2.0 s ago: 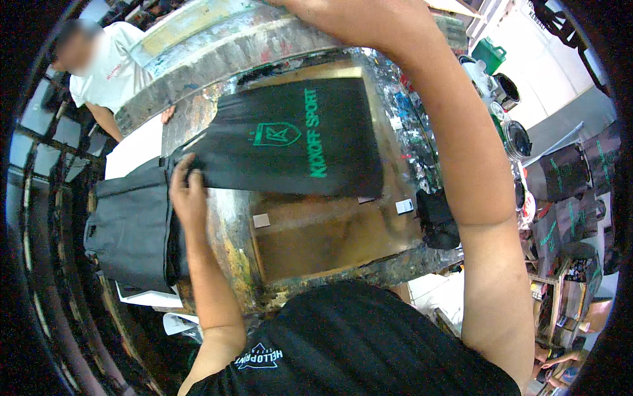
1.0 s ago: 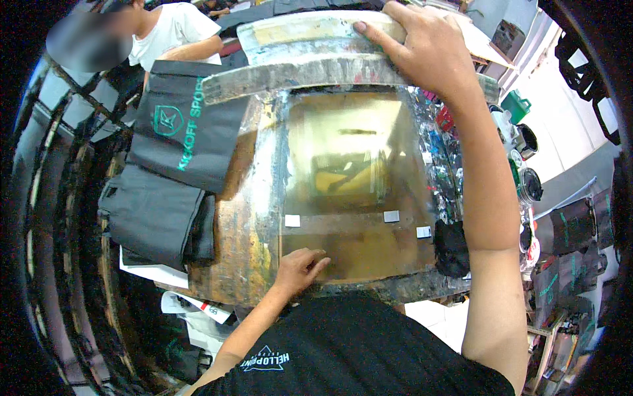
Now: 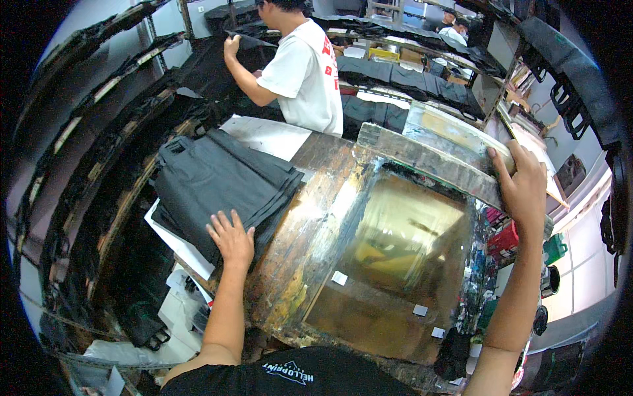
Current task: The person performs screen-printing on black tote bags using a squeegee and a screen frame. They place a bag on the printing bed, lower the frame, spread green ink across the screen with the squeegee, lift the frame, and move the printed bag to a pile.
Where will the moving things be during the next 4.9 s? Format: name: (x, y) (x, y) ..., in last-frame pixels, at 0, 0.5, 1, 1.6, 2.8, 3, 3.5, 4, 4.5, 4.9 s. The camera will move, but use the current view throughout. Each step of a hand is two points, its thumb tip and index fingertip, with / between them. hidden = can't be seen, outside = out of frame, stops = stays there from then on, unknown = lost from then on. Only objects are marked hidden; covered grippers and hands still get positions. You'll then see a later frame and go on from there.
wooden screen printing frame: (440, 166) (442, 174) (444, 171) (458, 174) (412, 238) (408, 239) (405, 244) (404, 241) (412, 241) (412, 241)
wooden squeegee: (460, 134) (460, 142) (456, 138) (461, 146) (412, 246) (393, 278) (409, 216) (418, 173) (415, 174) (416, 188)
black tote bag: (224, 186) (226, 186) (302, 211) (404, 237) (343, 205) stops
left hand: (251, 229)/(233, 212) (244, 219)/(236, 220) (370, 228)/(367, 224) (424, 279)/(421, 246) (346, 286)/(331, 245) (339, 296)/(324, 251) (334, 307)/(320, 262) (335, 303)/(321, 259) (410, 178)/(405, 150) (409, 189)/(391, 178)
right hand: (493, 152)/(508, 152) (487, 158)/(504, 161) (487, 155)/(503, 154) (492, 137)/(501, 150) (434, 276)/(450, 250) (414, 302)/(428, 277) (428, 234)/(437, 214) (432, 189)/(437, 169) (431, 185)/(432, 170) (429, 203)/(432, 184)

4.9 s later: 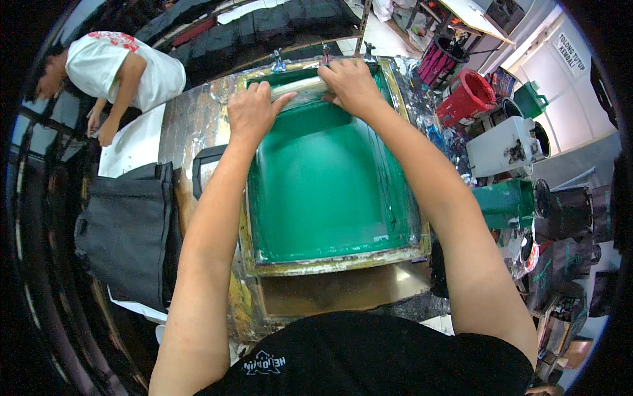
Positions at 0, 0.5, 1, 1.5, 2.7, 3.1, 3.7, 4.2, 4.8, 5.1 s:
wooden screen printing frame: (328, 166) (328, 166) (328, 166) (330, 164) (310, 75) (305, 72) (302, 66) (303, 65) (305, 63) (308, 53)
wooden squeegee: (302, 89) (317, 196) (320, 235) (325, 251) (267, 11) (254, 14) (254, 10) (256, 8) (257, 9) outside
black tote bag: (206, 163) (206, 163) (206, 163) (206, 163) (249, 198) hidden hidden hidden hidden hidden
black tote bag: (129, 236) (129, 236) (129, 236) (129, 236) (129, 236) (129, 236) (127, 240) (122, 239) (142, 233) (114, 243)
left hand: (292, 97)/(263, 98) (310, 207)/(276, 205) (307, 257)/(278, 234) (263, 272)/(237, 255) (141, 182)/(143, 168) (92, 220)/(78, 219) (165, 261)/(155, 259) (148, 251)/(144, 249) (177, 218)/(177, 209) (128, 229)/(124, 217)
right hand: (332, 96)/(321, 73) (355, 193)/(352, 180) (354, 234)/(350, 215) (354, 257)/(350, 237) outside/(384, 6) outside outside outside outside outside

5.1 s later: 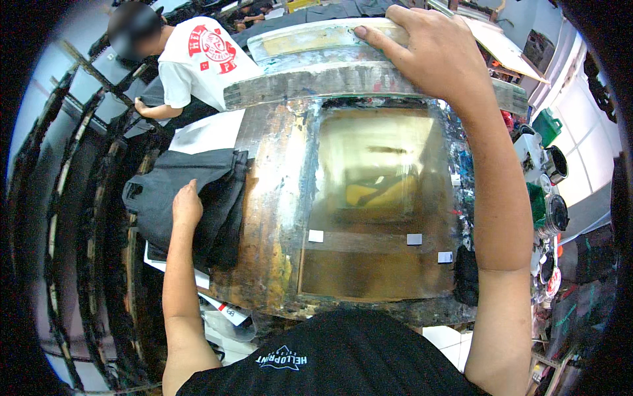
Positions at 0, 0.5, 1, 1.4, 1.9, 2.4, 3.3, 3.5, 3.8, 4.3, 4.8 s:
wooden screen printing frame: (371, 79) (372, 78) (372, 82) (378, 74) (375, 77) (373, 92) (377, 169) (374, 172) (376, 175) (378, 170) (378, 170)
wooden squeegee: (346, 42) (353, 39) (358, 42) (332, 39) (306, 50) (341, 69) (367, 211) (367, 174) (375, 118) (372, 96) (370, 100)
black tote bag: (173, 203) (172, 183) (330, 182) (344, 180) (376, 178) (283, 164) stops
left hand: (194, 192)/(193, 181) (197, 166)/(188, 169) (390, 172)/(382, 172) (380, 227)/(373, 188) (417, 224)/(411, 183) (320, 157)/(300, 143) (327, 256)/(294, 217) (325, 260)/(293, 220) (325, 263)/(292, 221) (324, 231)/(293, 183) (367, 98)/(345, 93)
right hand: (365, 27)/(407, 36) (365, 32)/(396, 20) (369, 26)/(398, 38) (372, 8)/(411, 36) (362, 11)/(399, 30) (364, 48)/(405, 56) (398, 227)/(397, 202) (399, 192)/(395, 166) (399, 132)/(398, 109) (395, 106)/(389, 82) (394, 106)/(388, 89)

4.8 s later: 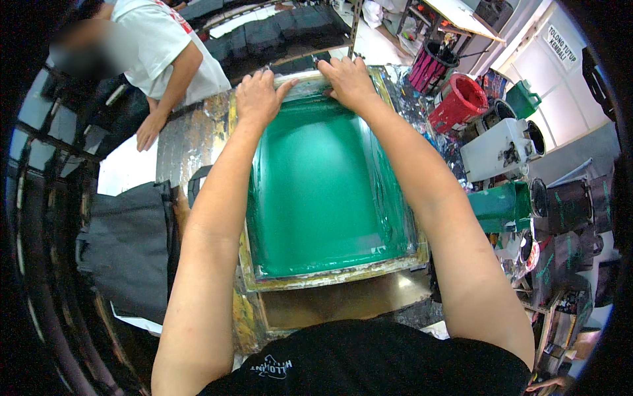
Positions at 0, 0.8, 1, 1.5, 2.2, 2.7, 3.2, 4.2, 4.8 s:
wooden screen printing frame: (326, 178) (326, 178) (326, 178) (321, 175) (322, 176) (316, 169) (305, 76) (299, 65) (291, 71)
wooden squeegee: (302, 84) (328, 238) (325, 232) (333, 254) (330, 256) (295, 166) (191, 69) (252, 20) (242, 38)
black tote bag: (198, 181) (198, 181) (198, 181) (198, 181) (198, 181) (198, 181) (326, 182) (100, 247) (100, 247)
left hand: (296, 84)/(269, 82) (322, 247)/(289, 245) (321, 244)/(289, 241) (271, 284)/(239, 258) (269, 282)/(244, 259) (197, 236)/(145, 212) (261, 242)/(229, 218) (149, 228)/(131, 221) (158, 245)/(153, 252)
right hand: (333, 87)/(323, 67) (372, 237)/(363, 223) (367, 233)/(364, 220) (361, 268)/(360, 248) (359, 265)/(359, 245) (334, 169)/(397, 123) outside/(386, 25) outside/(399, 35) outside/(393, 41)

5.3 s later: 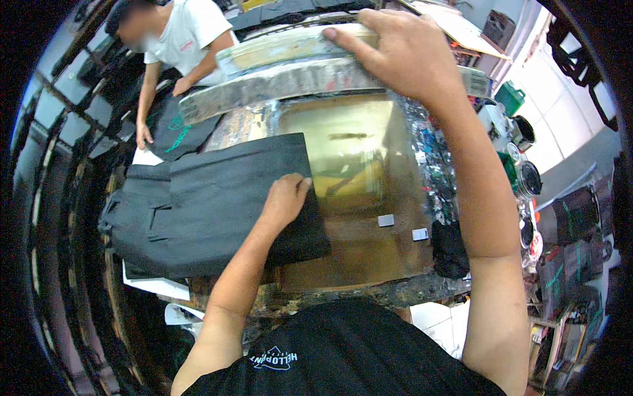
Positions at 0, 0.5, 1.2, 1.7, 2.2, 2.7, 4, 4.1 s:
wooden screen printing frame: (326, 77) (332, 75) (329, 70) (326, 77) (323, 141) (337, 159) stops
wooden squeegee: (312, 47) (304, 45) (266, 47) (303, 98) (329, 138) (340, 207) (320, 91) (323, 91)
black tote bag: (242, 203) (269, 203) (308, 181) (337, 165) (241, 159) stops
left hand: (308, 181)/(302, 184) (299, 227)/(285, 202) unknown
right hand: (330, 29)/(381, 49) (324, 29)/(372, 51) (325, 20)/(374, 38) (319, 15)/(368, 39) (357, 148)/(378, 120) (377, 216)/(375, 190) (347, 100)/(340, 81) (348, 100)/(341, 82)

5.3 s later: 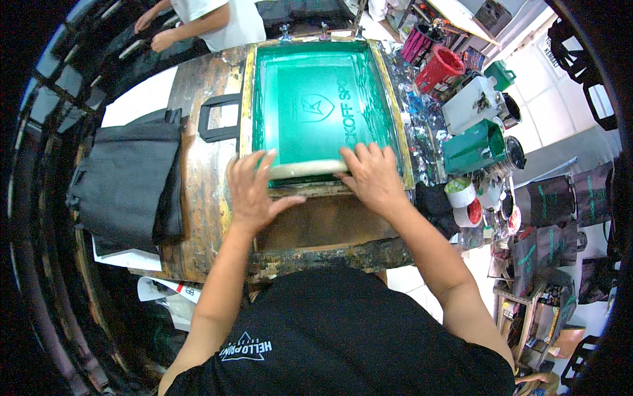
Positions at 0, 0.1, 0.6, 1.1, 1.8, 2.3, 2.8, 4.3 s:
wooden screen printing frame: (321, 111) (321, 111) (318, 104) (317, 38) (315, 25) (319, 17) (322, 28) (319, 39)
wooden squeegee: (312, 169) (317, 175) (316, 150) outside outside outside outside outside
black tote bag: (222, 117) (222, 117) (222, 117) (321, 119) (217, 118) (166, 117) (166, 117) hidden
left hand: (299, 193)/(269, 155) (280, 203)/(249, 168) (260, 192)/(224, 169) (259, 161)/(219, 132) (127, 119)/(127, 109) (179, 196)/(145, 185) (155, 193)/(145, 196) (152, 190)/(149, 195)
right hand: (350, 173)/(346, 155) (347, 181)/(342, 163) (351, 158)/(349, 128) outside outside outside outside outside

